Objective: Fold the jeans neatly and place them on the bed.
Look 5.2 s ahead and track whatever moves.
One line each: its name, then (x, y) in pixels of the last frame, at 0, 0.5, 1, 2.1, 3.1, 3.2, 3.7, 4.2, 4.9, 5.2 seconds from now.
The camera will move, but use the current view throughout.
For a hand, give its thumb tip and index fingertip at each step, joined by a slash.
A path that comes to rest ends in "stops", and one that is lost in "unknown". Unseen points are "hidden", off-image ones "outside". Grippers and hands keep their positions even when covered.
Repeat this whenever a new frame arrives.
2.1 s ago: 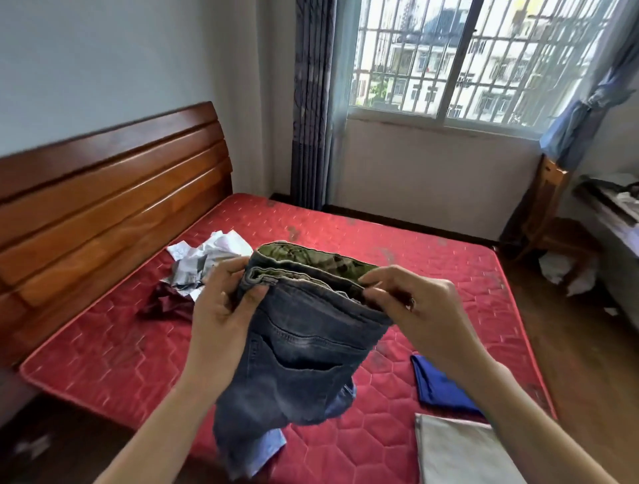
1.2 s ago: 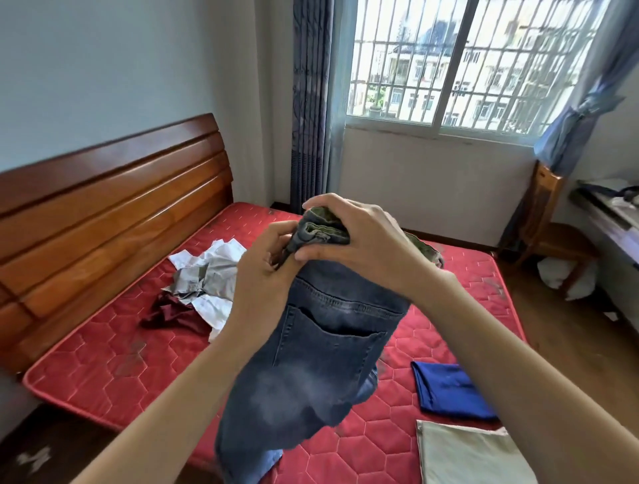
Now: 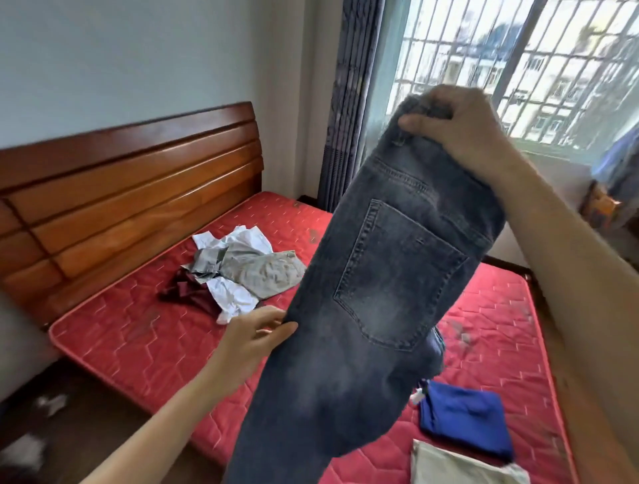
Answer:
blue denim jeans: (344, 344) (308, 321) (320, 321) (323, 326) (327, 326) (324, 323) (327, 320) (327, 317) (325, 325) (324, 327)
left hand: (295, 326)/(299, 326) (287, 329)/(290, 328) (302, 314)/(303, 314) (312, 316)/(311, 310) (324, 331)/(318, 322) (340, 335)/(333, 328) (340, 330)/(335, 333) (339, 322)/(335, 326) (343, 341)/(336, 347) (342, 314)/(338, 307)
right hand: (398, 122)/(409, 119) (336, 240)/(346, 238) (334, 257)/(340, 258) (359, 316)/(356, 305) (358, 322)/(363, 323) (358, 325)/(362, 327) (360, 323)/(360, 324) (352, 328)/(355, 326) (367, 324)/(362, 319) (359, 296)/(360, 299)

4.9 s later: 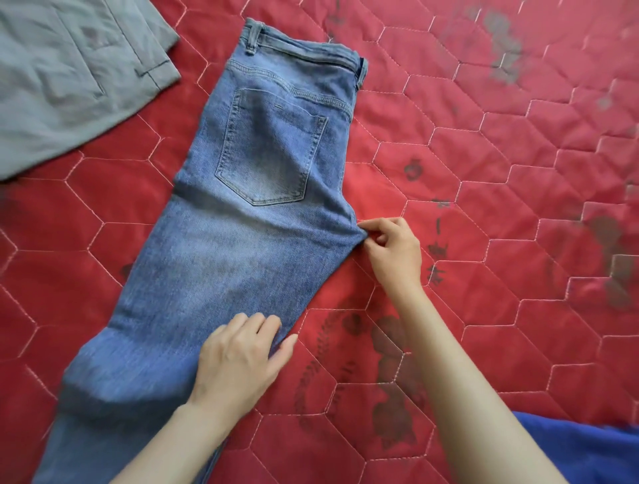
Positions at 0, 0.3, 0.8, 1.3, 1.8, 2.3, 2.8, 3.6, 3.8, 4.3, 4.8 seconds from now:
blue denim jeans: (235, 264) (238, 261) (250, 248) (249, 249) (239, 278) (167, 356) (124, 416) outside outside outside outside
left hand: (287, 329)/(269, 337) (292, 222)/(283, 190) (295, 221)/(286, 185) (308, 226)/(288, 182) (264, 272)/(265, 234) (77, 477)/(64, 417) outside outside outside outside outside
right hand: (369, 241)/(356, 225) (352, 148)/(354, 156) (354, 108)/(366, 113) (319, 112)/(330, 83) (335, 267)/(343, 235) (184, 463)/(217, 423) outside outside outside outside outside

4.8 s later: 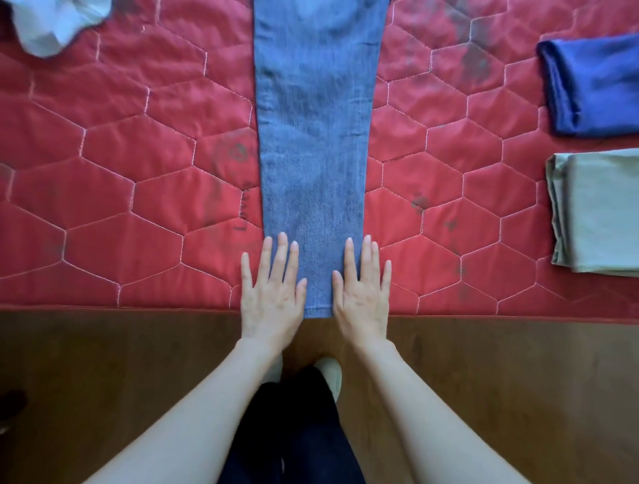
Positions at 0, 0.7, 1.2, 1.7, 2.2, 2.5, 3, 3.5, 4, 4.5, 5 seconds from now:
blue denim jeans: (315, 100) (318, 72) (320, 36) (320, 32) (321, 39) (319, 56) (320, 69) outside outside (319, 21) (316, 5)
left hand: (301, 279)/(289, 247) (290, 163)/(275, 134) (284, 69)/(273, 40) outside (278, 72)/(278, 54) (244, 175)/(259, 150) (271, 159)/(295, 163) outside (274, 71)/(269, 66) (261, 151)/(265, 99) (280, 4)/(272, 11)
right hand: (341, 272)/(354, 244) (362, 160)/(373, 134) (361, 69)/(371, 43) outside (388, 88)/(391, 59) (378, 163)/(368, 133) (350, 169)/(330, 172) outside (357, 71)/(354, 66) (364, 136)/(356, 90) outside/(347, 12)

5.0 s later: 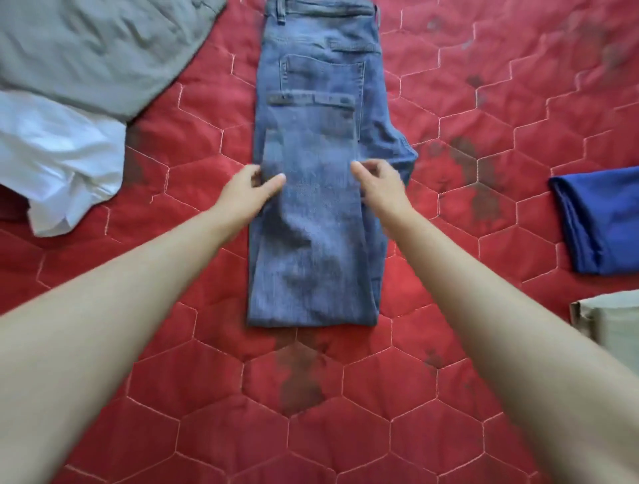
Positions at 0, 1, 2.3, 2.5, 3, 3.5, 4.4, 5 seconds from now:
blue denim jeans: (319, 170) (319, 201) (320, 216) (321, 211) (320, 203) (319, 198) (318, 197) (320, 204)
left hand: (283, 176)/(276, 176) (265, 369)/(264, 354) (272, 290)/(262, 281) (278, 255)/(271, 253) (281, 237)/(276, 234) (283, 231)/(266, 224) (295, 337)/(286, 301) (291, 337)/(288, 299)
right hand: (349, 164)/(351, 169) (354, 356)/(362, 351) (344, 285)/(354, 270) (345, 256)/(355, 255) (347, 234)/(358, 233) (342, 227)/(348, 231) (341, 185)/(354, 190) (319, 325)/(329, 295)

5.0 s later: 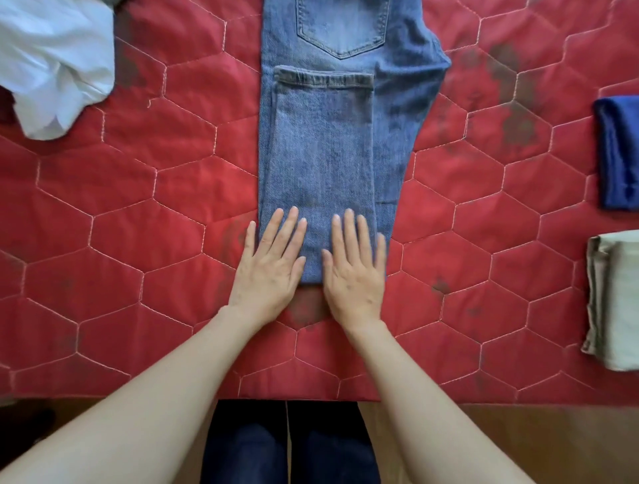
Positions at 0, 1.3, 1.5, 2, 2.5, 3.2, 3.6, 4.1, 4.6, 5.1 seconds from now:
blue denim jeans: (336, 115) outside (441, 32) (363, 30) (342, 97) (338, 94) (341, 91) (335, 101) (350, 122) (335, 185)
left hand: (300, 258)/(298, 221) (307, 236)/(308, 211) (304, 274)/(305, 225) outside outside (311, 82)/(295, 47) (299, 161)/(290, 125) (349, 41)/outside (317, 58)/(317, 12) (270, 185)/(252, 142)
right hand: (329, 247)/(341, 218) (521, 235)/(527, 225) (581, 261)/(570, 249) outside outside (340, 38)/(354, 6) (392, 142)/(408, 112) (400, 155)/(416, 127) (390, 178)/(419, 152) (390, 185)/(409, 156)

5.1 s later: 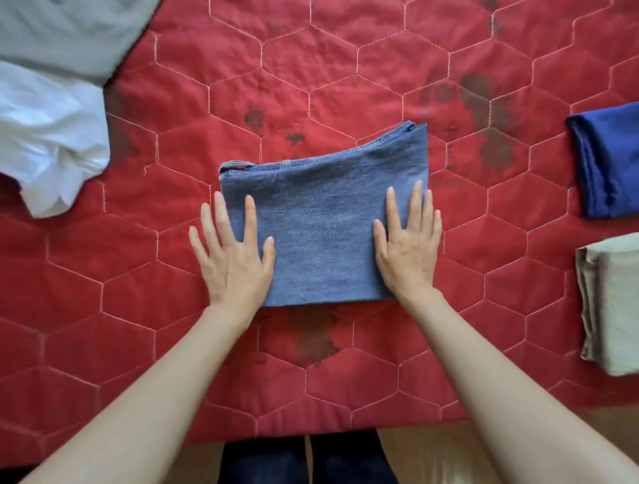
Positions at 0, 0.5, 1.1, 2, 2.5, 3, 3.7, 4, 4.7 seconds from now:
blue denim jeans: (327, 228) (324, 222) (329, 227) (493, 235) outside outside outside outside outside
left hand: (266, 236)/(245, 198) (290, 195)/(289, 160) (267, 226)/(248, 184) (428, 233)/(418, 175) outside outside outside outside outside
right hand: (380, 221)/(395, 191) (357, 183)/(370, 152) (391, 222)/(412, 189) (568, 228)/(604, 185) outside outside outside outside outside

